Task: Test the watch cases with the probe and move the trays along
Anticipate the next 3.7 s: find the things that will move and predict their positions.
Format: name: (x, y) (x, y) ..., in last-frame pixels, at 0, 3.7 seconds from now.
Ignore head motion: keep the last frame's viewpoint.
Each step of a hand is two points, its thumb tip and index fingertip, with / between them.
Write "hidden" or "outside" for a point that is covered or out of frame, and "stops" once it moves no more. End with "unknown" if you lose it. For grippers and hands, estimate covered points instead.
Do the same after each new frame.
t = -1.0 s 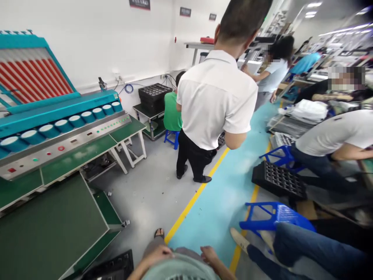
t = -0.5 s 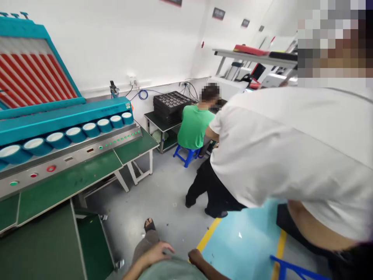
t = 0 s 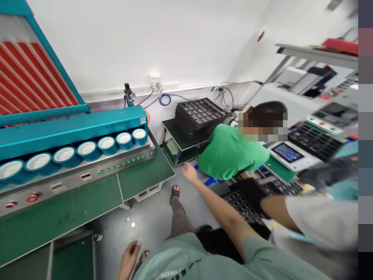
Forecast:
black tray of watch cases: (201, 111) (181, 167)
right hand: (183, 168)/(184, 164) (187, 149)/(185, 154)

